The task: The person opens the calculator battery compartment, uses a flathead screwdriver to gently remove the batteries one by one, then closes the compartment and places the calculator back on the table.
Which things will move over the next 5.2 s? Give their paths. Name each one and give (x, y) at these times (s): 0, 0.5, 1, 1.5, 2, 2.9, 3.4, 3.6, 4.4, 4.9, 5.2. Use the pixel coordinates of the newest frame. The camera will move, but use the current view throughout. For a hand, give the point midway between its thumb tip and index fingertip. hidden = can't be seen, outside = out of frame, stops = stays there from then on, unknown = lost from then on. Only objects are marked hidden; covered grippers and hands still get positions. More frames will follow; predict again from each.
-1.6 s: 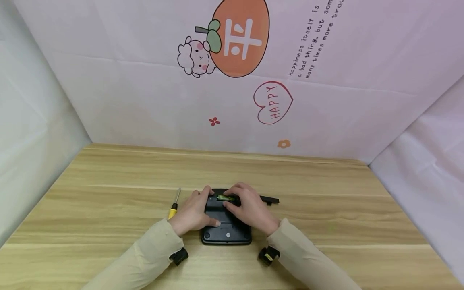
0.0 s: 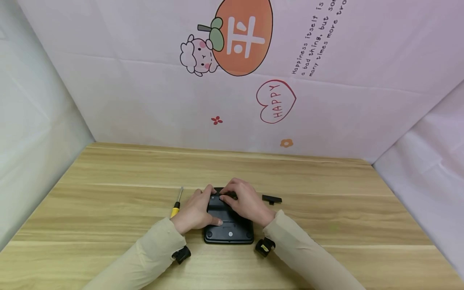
green battery: (226, 197) (226, 197) hidden hidden hidden (231, 197) (233, 195) (235, 195) (244, 194) (252, 196) (256, 197)
right hand: (224, 196) (227, 195) (225, 197) (224, 197) (224, 197) (223, 197) (227, 196) (228, 196) (239, 195) (248, 196) (251, 197)

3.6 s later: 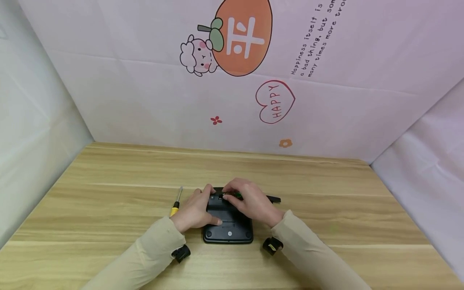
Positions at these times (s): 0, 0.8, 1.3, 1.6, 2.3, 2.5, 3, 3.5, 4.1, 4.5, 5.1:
green battery: (234, 194) (243, 193) (251, 195) (255, 196) (264, 201) (267, 203) (270, 207) (273, 209) stops
right hand: (228, 195) (239, 194) (247, 196) (250, 197) (260, 201) (262, 202) (266, 207) (270, 210) stops

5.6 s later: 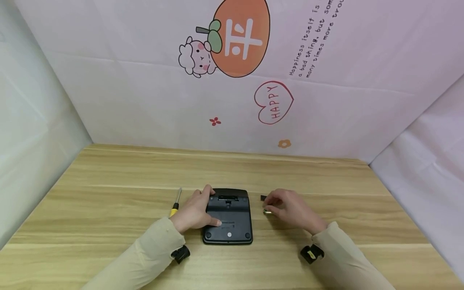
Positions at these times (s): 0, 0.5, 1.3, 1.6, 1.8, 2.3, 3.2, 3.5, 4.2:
right hand: (270, 208) (271, 203) (273, 200) (273, 201) (273, 201) (273, 201) (270, 199) (266, 198) (260, 198)

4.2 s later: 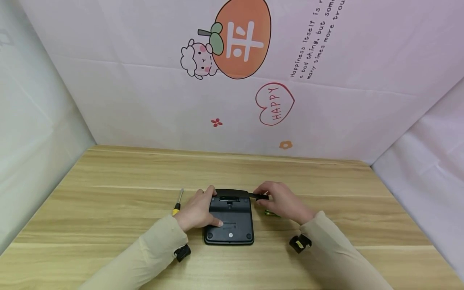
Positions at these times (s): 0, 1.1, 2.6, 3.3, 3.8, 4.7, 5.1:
black battery cover: (259, 197) (249, 193) (232, 199) stops
right hand: (261, 199) (249, 195) (233, 200) stops

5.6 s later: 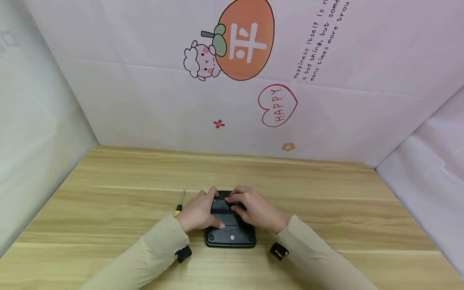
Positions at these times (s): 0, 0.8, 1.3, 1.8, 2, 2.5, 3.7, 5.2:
left hand: (227, 210) (227, 211) (223, 208) (219, 210) (218, 209) (218, 202) (224, 198) (233, 199)
right hand: (233, 204) (239, 209) (242, 209) (241, 209) (240, 209) (237, 205) (241, 198) (239, 195)

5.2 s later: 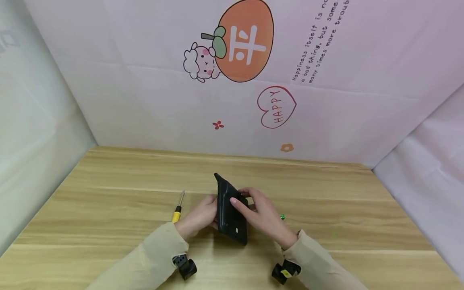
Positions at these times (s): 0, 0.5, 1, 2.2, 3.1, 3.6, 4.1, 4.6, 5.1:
left hand: (232, 200) (238, 200) (241, 208) (232, 201) (222, 200) (221, 201) (222, 207) stops
right hand: (238, 196) (240, 193) (243, 191) (246, 192) (250, 190) (254, 191) (255, 192) (253, 198) (252, 201)

